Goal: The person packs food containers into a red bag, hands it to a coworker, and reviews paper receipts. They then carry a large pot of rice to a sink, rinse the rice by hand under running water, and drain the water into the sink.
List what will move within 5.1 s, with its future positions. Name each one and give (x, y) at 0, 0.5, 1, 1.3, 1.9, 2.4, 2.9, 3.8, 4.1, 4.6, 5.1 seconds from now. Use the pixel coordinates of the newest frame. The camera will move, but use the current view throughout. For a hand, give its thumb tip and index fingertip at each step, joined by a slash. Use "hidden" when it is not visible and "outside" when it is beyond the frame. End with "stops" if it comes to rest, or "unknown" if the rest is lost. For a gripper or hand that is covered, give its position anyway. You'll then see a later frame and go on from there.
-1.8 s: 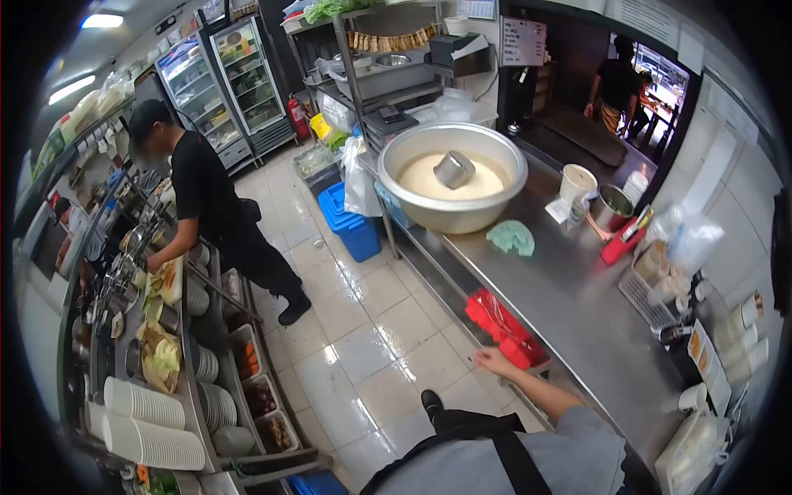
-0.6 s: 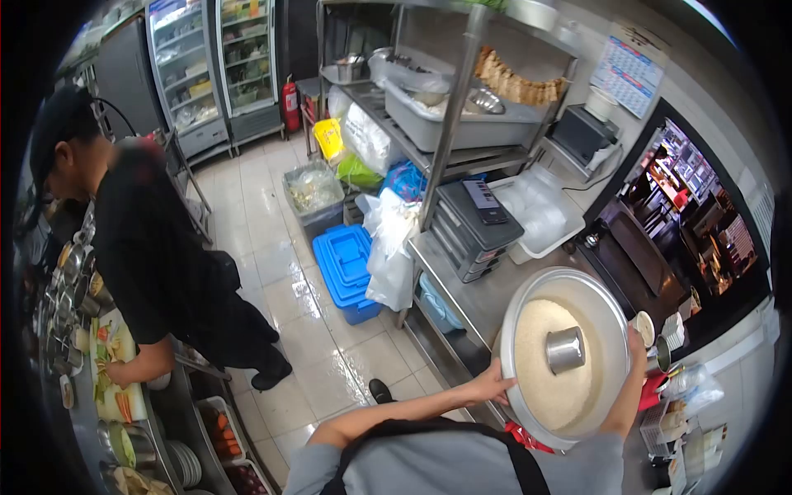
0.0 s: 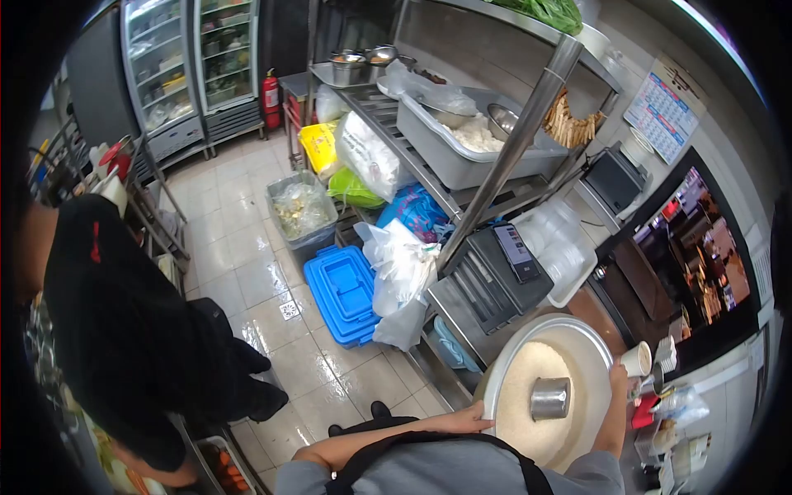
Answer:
large metal pot of rice: (551, 396) (468, 425) (368, 351) (322, 291) (258, 223) (247, 193) (227, 160) (227, 109) (233, 96) (251, 84) (272, 61)
steel measuring cup: (549, 398) (475, 417) (365, 342) (316, 283) (253, 216) (241, 189) (213, 142) (231, 104) (232, 95) (251, 82) (272, 59)
left hand: (496, 421)/(488, 411) (386, 471)/(377, 452) (305, 433)/(299, 423) (279, 363)/(277, 369) (223, 271)/(228, 285) (199, 208)/(206, 214) (196, 152)/(196, 153) (194, 52)/(196, 51) (180, 38)/(184, 37) (217, 62)/(218, 66) (245, 54)/(247, 58)
right hand: (615, 356)/(616, 361) (558, 346)/(559, 344) (396, 237)/(408, 241) (320, 198)/(332, 204) (249, 154)/(259, 158) (224, 133)/(232, 137) (219, 107)/(225, 111) (233, 73)/(238, 78) (244, 63)/(249, 68) (267, 56)/(270, 60) (297, 49)/(300, 53)

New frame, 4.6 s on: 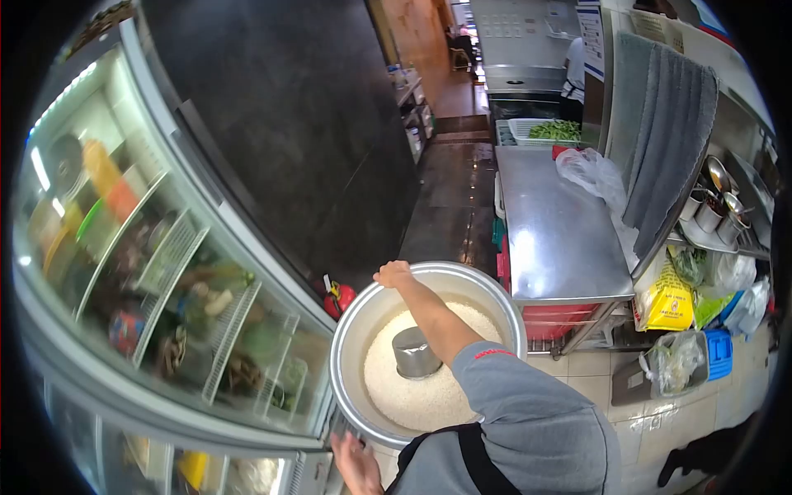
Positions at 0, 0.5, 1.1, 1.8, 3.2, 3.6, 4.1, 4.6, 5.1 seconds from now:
large metal pot of rice: (426, 355) (388, 260) (424, 174) (428, 116) (482, 86) (492, 91) (495, 101) (508, 100) (531, 109)
steel measuring cup: (416, 353) (392, 268) (425, 186) (432, 126) (482, 84) (491, 86) (497, 94) (510, 93) (522, 98)
left hand: (347, 435)/(343, 427) (340, 323)/(353, 327) (377, 217)/(388, 222) (396, 133)/(396, 134) (455, 75)/(458, 78) (470, 76)/(472, 78) (484, 85)/(484, 87) (497, 86)/(498, 88) (514, 87)/(515, 93)
right hand: (376, 274)/(385, 276) (390, 207)/(398, 212) (429, 152)/(434, 157) (452, 109)/(457, 115) (516, 85)/(518, 87) (523, 90)/(526, 92) (526, 100)/(527, 104) (534, 95)/(537, 103) (547, 96)/(547, 104)

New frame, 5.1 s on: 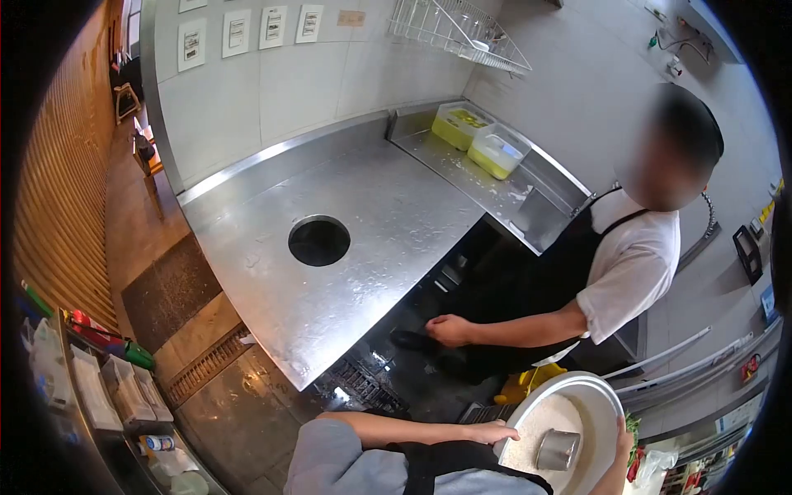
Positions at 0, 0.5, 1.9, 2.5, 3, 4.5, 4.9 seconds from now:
large metal pot of rice: (562, 439) (554, 435) (588, 320) (603, 288) (604, 281) stops
steel measuring cup: (558, 450) (576, 420) (610, 300) (606, 281) (627, 261) (631, 270) (599, 221)
left hand: (519, 437)/(513, 440) (524, 415)/(528, 410) (585, 298)/(580, 287) (591, 268)/(586, 259) (598, 245)/(597, 240) (621, 268)/(625, 263) (599, 232)/(603, 230)
right hand: (622, 417)/(621, 433) (625, 392)/(629, 406) (629, 278)/(634, 292) (609, 272)/(611, 271) (628, 263)/(633, 259) (638, 277)/(634, 279) (642, 273)/(636, 276)

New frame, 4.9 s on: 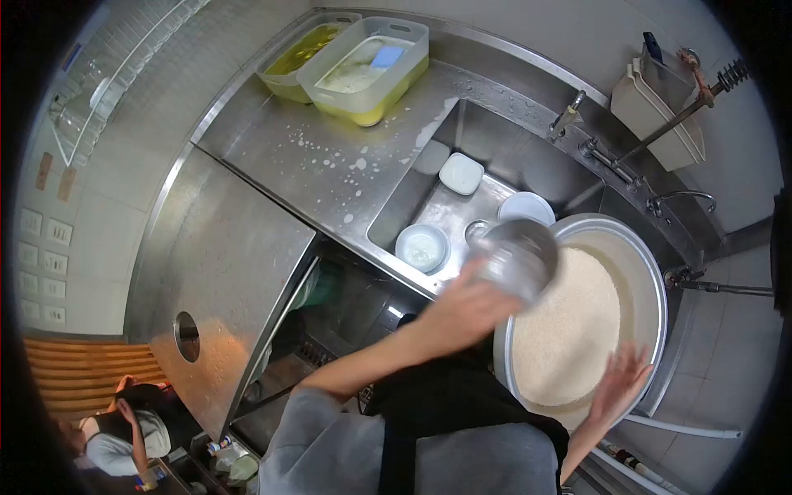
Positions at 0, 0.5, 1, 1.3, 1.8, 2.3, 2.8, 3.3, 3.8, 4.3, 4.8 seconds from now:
large metal pot of rice: (580, 322) (576, 334) (582, 308) (593, 261) (589, 235) stops
steel measuring cup: (516, 261) (334, 196) stops
gooseneck faucet with yellowish tip: (568, 114) (568, 114) (568, 114) (568, 114) (582, 110) (589, 109) (604, 106) stops
left hand: (499, 313)/(515, 302) (344, 223)/(342, 206) (535, 230)/(525, 212) (540, 187)/(532, 175) (592, 104)/(576, 102) (570, 118)/(550, 99) (577, 116)/(569, 103) (593, 168)/(592, 160) (559, 209)/(554, 190) stops
right hand: (650, 369)/(646, 349) (622, 407)/(630, 410) (625, 389)/(633, 384) (649, 329)/(655, 326) (656, 294)/(660, 294) (657, 292)/(662, 293) (658, 291)/(663, 292) (657, 292)/(662, 292) (625, 205)/(628, 198) (577, 206)/(573, 199) (586, 208)/(584, 199)

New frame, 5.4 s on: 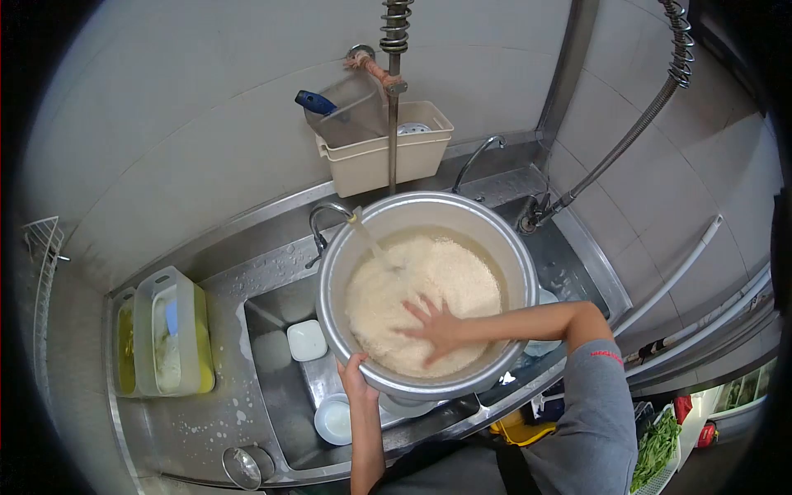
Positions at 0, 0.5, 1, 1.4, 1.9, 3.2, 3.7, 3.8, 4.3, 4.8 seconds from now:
right hand: (419, 352)/(397, 329) (403, 295)/(408, 272) (406, 276)/(402, 262) (372, 322)/(370, 309) (392, 321)/(374, 301) (401, 289)/(409, 275) (448, 369)/(441, 357) (431, 365)/(430, 355) (413, 275)/(420, 259) (436, 375)/(436, 370)

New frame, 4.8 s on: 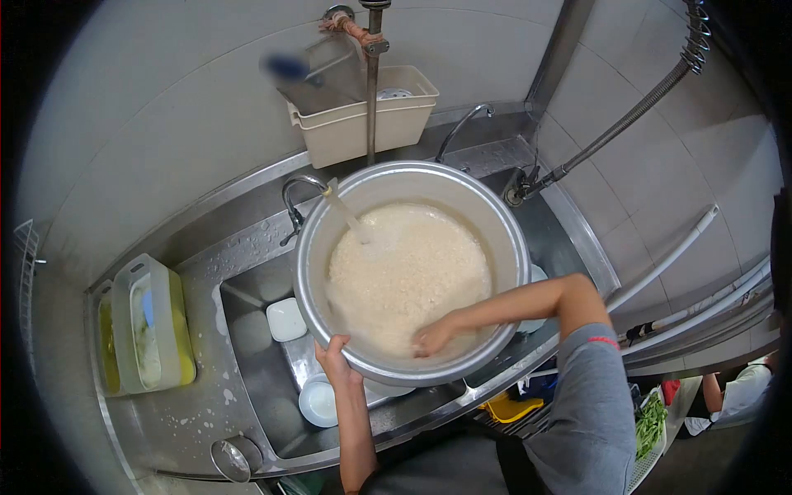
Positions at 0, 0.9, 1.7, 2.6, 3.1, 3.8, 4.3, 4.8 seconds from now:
large metal pot of rice: (412, 272) (415, 271) (407, 275) (400, 276) (400, 277) (392, 280) (396, 277) (400, 280)
right hand: (420, 357)/(420, 351) (454, 336)/(447, 322) (438, 266)/(448, 255) (399, 258)/(406, 251) (391, 315)/(389, 315) (306, 226)/(308, 224) (276, 233)/(278, 230) (416, 249)/(410, 240)

